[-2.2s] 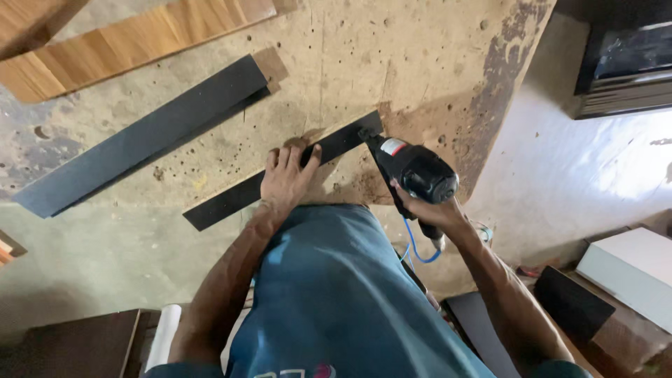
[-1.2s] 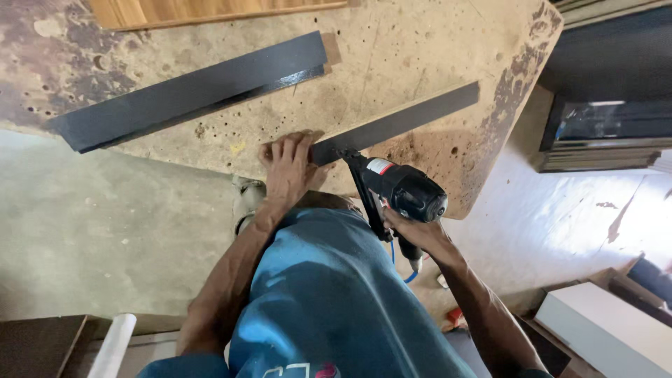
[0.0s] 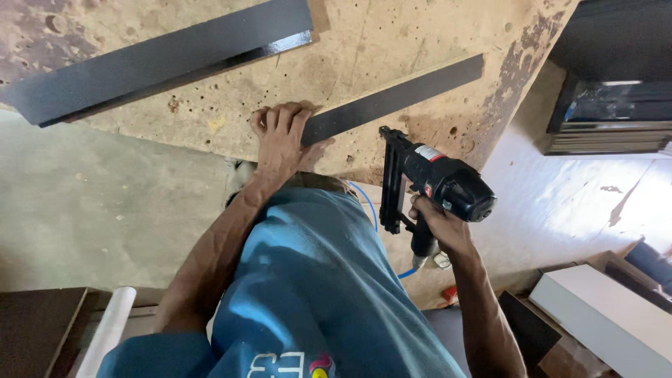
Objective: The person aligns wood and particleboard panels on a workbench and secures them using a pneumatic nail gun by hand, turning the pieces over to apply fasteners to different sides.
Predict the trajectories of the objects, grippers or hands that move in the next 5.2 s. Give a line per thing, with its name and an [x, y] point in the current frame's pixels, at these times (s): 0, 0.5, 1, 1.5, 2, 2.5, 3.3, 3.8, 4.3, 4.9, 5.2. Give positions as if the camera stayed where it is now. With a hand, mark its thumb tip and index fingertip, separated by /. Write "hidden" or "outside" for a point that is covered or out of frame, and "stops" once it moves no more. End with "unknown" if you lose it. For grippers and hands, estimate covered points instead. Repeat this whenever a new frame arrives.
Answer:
black pneumatic nail gun: [433, 184] [419, 184] [413, 168] [447, 184] [420, 181] [461, 175] [474, 157] [463, 172] [473, 154] stops
black laminated particleboard strip stack: [386, 101] [403, 106] [400, 106] [345, 131] [353, 137] [344, 139] [341, 136] [391, 165] [442, 173] [444, 173] [453, 180]
left hand: [325, 143]/[307, 108] [334, 149]/[328, 109] [345, 142]/[337, 109] [336, 155]/[326, 117] [342, 148]/[345, 120] [331, 145]/[336, 124] [339, 155]/[337, 121] [369, 186]/[368, 150] [407, 221]/[393, 171] [426, 225]/[409, 189] [432, 237]/[411, 189]
right hand: [416, 201]/[413, 201] [400, 199]/[402, 202] [398, 188]/[398, 177] [428, 200]/[429, 207] [410, 198]/[413, 195] [443, 190]/[442, 199] [454, 175]/[492, 151] [423, 165]/[447, 145] [428, 199]/[435, 156] [432, 173]/[453, 161] [431, 185]/[460, 163]

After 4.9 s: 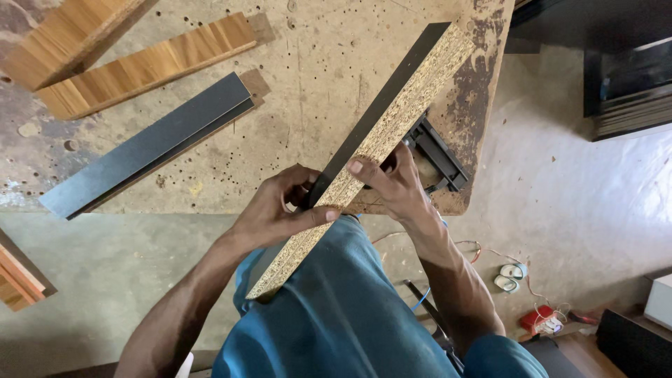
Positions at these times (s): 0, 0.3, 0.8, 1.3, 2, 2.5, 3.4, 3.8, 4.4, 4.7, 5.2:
black laminated particleboard strip stack: [352, 168] [360, 172] [406, 207] [427, 219] [418, 221] [414, 224] [417, 217] [336, 151] [347, 160] [332, 147] [292, 132]
left hand: [335, 216]/[325, 190] [342, 226]/[321, 189] [362, 267]/[334, 222] [368, 284]/[345, 229] [369, 269]/[346, 220] [367, 268]/[340, 224] [369, 260]/[338, 210] [327, 186]/[317, 168] [329, 198]/[323, 174] [306, 199]/[288, 171] [260, 173]/[245, 152]
right hand: [354, 173]/[355, 155] [353, 183]/[365, 156] [413, 246]/[385, 181] [429, 261]/[406, 201] [426, 262]/[403, 201] [421, 259]/[400, 207] [425, 247]/[400, 191] [345, 156]/[349, 120] [351, 167]/[353, 130] [342, 134]/[351, 117] [341, 136]/[348, 117]

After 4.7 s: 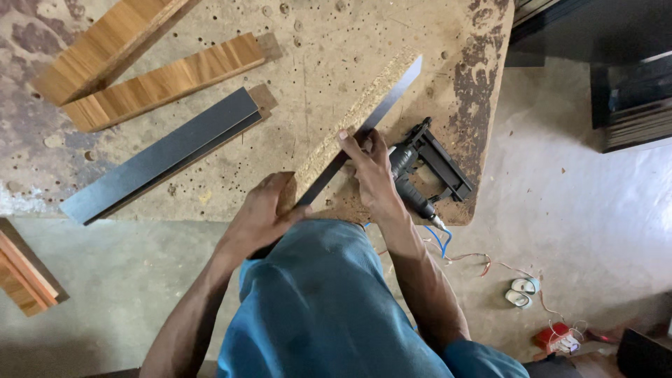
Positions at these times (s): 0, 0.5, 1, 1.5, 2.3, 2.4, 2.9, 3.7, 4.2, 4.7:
black laminated particleboard strip stack: [336, 158] [297, 143] [298, 145] [272, 156] outside outside [4, 91] stops
black laminated particleboard strip stack: [163, 155] [163, 155] [163, 155] [163, 155] [181, 163] [186, 163] [196, 159] [244, 163] [244, 172] [240, 181]
left hand: [311, 206]/[294, 179] [267, 182]/[253, 162] [254, 217]/[232, 196] [226, 218]/[202, 191] [47, 125]/outside [18, 110]/outside [102, 212]/[53, 181] [134, 184]/[113, 154] [142, 190]/[124, 162] [137, 189]/[121, 163]
right hand: [345, 144]/[354, 128] [345, 148]/[352, 129] [361, 103]/[340, 74] [342, 133]/[328, 99] [239, 123]/[217, 81] [241, 128]/[213, 91] [254, 115]/[227, 88] [320, 139]/[326, 123] [299, 145]/[298, 109] [305, 140]/[299, 112]

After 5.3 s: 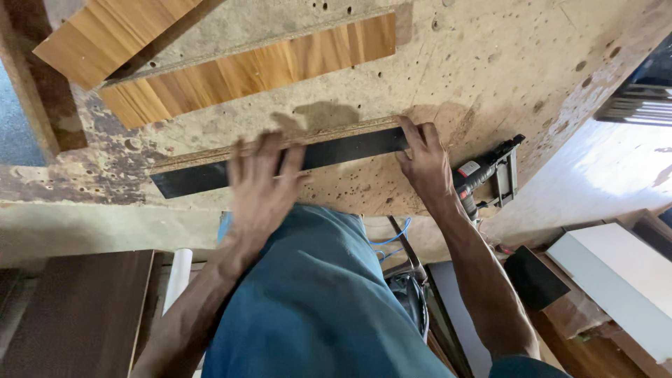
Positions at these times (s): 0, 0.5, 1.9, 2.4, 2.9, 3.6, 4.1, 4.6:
black pneumatic nail gun: [483, 176] [483, 176] [483, 176] [505, 202] [453, 209] [441, 223] [434, 221] [421, 216]
black laminated particleboard strip stack: [281, 160] [283, 160] [266, 155] [283, 149] [276, 154] [281, 163] [318, 139] [335, 156]
left hand: [312, 175]/[293, 138] [344, 158]/[366, 137] [343, 157]/[359, 148] [355, 155]/[372, 139] [339, 155]/[358, 137] [335, 172]/[360, 150] [279, 172]/[297, 157] [294, 182]/[312, 166]
right hand: [398, 148]/[401, 115] [404, 151]/[406, 114] [461, 209]/[491, 183] [481, 218]/[523, 187] [432, 223]/[452, 184] [424, 247]/[427, 232] [411, 240]/[413, 245] [399, 228]/[407, 213]

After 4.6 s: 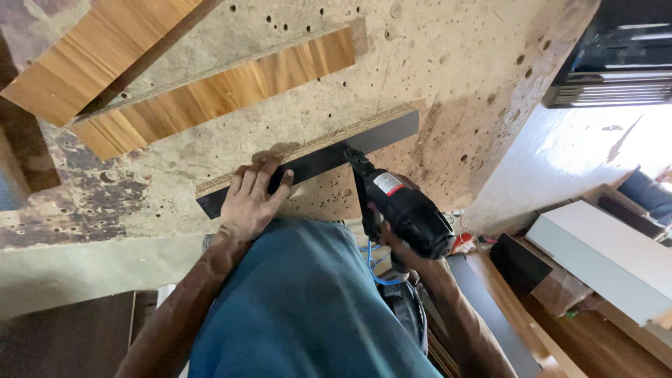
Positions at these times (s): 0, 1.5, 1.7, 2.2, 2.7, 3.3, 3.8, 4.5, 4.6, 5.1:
black pneumatic nail gun: [401, 208] [330, 221] [341, 212] [381, 207] [375, 213] [408, 200] [415, 209] [421, 227] [425, 213] [428, 170]
black laminated particleboard strip stack: [311, 162] [337, 138] [338, 141] [343, 147] [337, 147] [344, 146] [341, 141] [292, 151] [283, 155] [288, 163]
left hand: [273, 191]/[288, 173] [259, 190]/[249, 155] [262, 192]/[250, 155] [286, 180]/[284, 150] [304, 186]/[293, 149] [317, 175]/[311, 138] [319, 167]/[309, 139] [287, 173]/[270, 138] [279, 180]/[262, 146] [278, 184]/[265, 151]
right hand: [382, 222]/[388, 207] [320, 241]/[314, 220] [333, 243]/[339, 217] [362, 233]/[367, 233] [368, 241]/[377, 219] [394, 225]/[401, 214] [394, 228]/[396, 219] [404, 244]/[407, 238] [408, 231]/[410, 228] [409, 182]/[409, 175]

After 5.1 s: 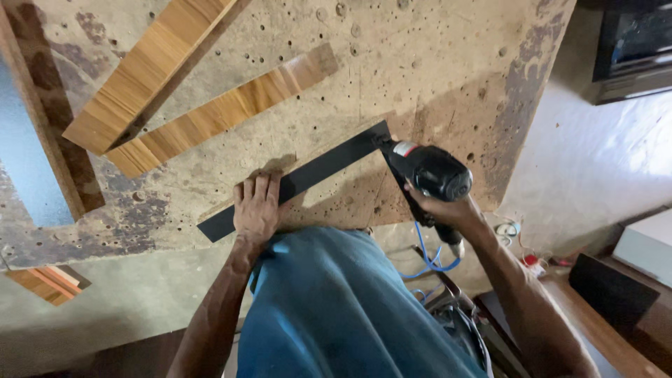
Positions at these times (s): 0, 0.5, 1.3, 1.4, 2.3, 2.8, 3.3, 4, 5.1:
black pneumatic nail gun: [425, 175] [422, 221] [352, 215] [356, 215] [419, 203] [393, 195] [435, 184] [431, 179] [431, 179]
black laminated particleboard strip stack: [296, 180] [309, 159] [358, 136] [359, 139] [333, 163] [344, 152] [332, 157] [382, 161] [255, 147]
left hand: [288, 199]/[275, 169] [256, 218]/[235, 191] [300, 198]/[281, 173] [300, 198]/[281, 173] [298, 204]/[270, 176] [301, 199]/[288, 170] [316, 185]/[305, 157] [358, 221]/[346, 193] [255, 207]/[227, 185]
right hand: [407, 188]/[408, 182] [408, 248]/[412, 243] [346, 245]/[351, 226] [349, 241]/[353, 230] [401, 220]/[405, 226] [376, 213]/[377, 206] [421, 201]/[454, 173] [375, 197]/[379, 164] [340, 216]/[336, 183]

